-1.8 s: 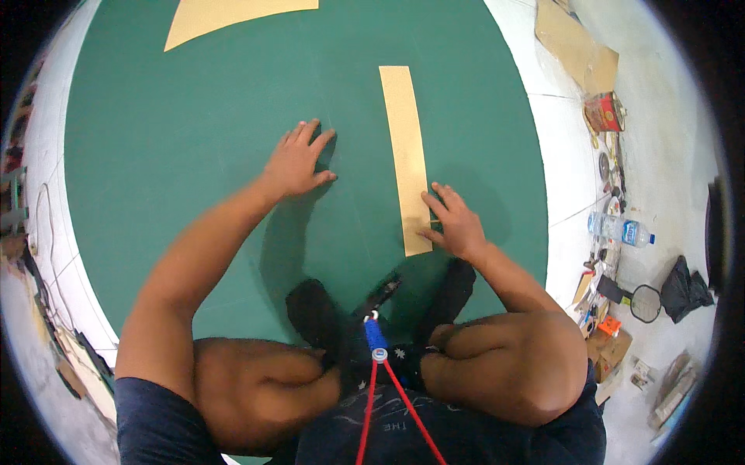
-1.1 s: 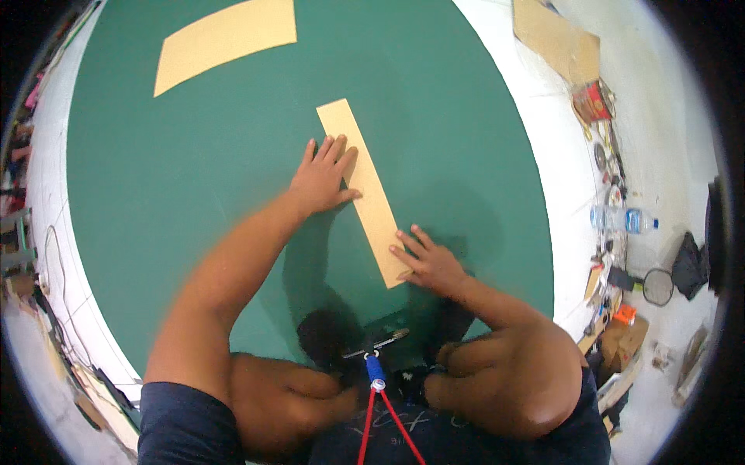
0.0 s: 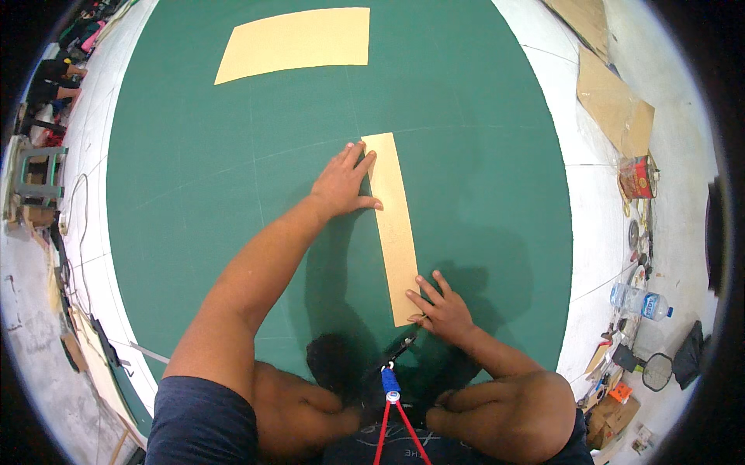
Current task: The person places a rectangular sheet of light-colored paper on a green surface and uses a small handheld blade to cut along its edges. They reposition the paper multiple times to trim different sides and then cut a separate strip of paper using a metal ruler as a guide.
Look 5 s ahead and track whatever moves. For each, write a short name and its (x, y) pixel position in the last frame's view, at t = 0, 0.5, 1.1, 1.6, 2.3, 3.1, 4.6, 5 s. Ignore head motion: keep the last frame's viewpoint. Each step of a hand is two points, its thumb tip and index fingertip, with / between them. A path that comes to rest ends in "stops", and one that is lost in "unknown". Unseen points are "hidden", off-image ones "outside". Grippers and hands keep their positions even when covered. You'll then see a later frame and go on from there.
right hand: (412, 320)/(408, 293) (414, 319)/(409, 294) (414, 319)/(408, 292) (412, 321)/(408, 296) (411, 322)/(407, 296) (409, 322)/(407, 296) (427, 317)/(424, 310) (424, 322)/(420, 314)

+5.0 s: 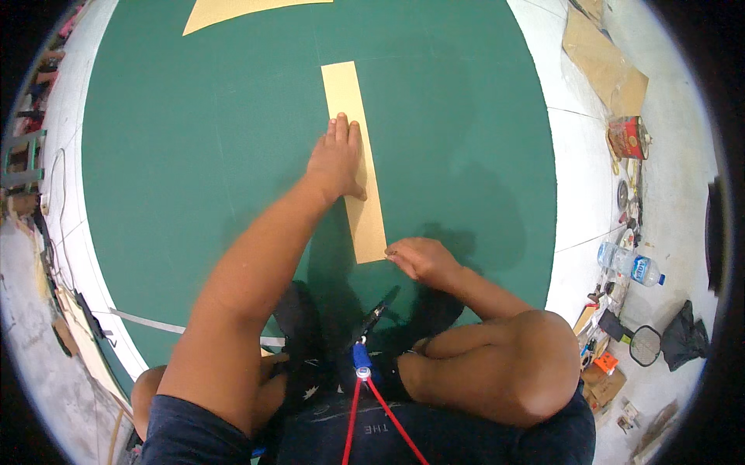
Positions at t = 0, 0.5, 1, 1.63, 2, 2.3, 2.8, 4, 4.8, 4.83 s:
narrow tan paper strip: (357, 162) (357, 160) (357, 160) (357, 157) (355, 159) (353, 162) (352, 162) (380, 151) (386, 162) (385, 164)
small handheld blade: (388, 253) (369, 169) (353, 66) (357, 108) (380, 255) (380, 248) (380, 236) (404, 237) hidden hidden
left hand: (357, 198)/(351, 122) (358, 200)/(351, 125) (359, 204)/(352, 129) (359, 202)/(352, 126) (357, 201)/(351, 124) (356, 194)/(341, 129) (365, 186)/(317, 157) (404, 180)/(382, 159) (364, 139)/(355, 87) (364, 140)/(355, 88)
right hand: (393, 261)/(389, 252) (371, 177)/(371, 168) (352, 73)/(357, 72) (364, 118)/(357, 106) (393, 258)/(385, 250) (402, 231)/(397, 216) (369, 259)/(377, 231) (393, 243)/(401, 232) (408, 242)/(415, 231) (407, 243)/(415, 232)

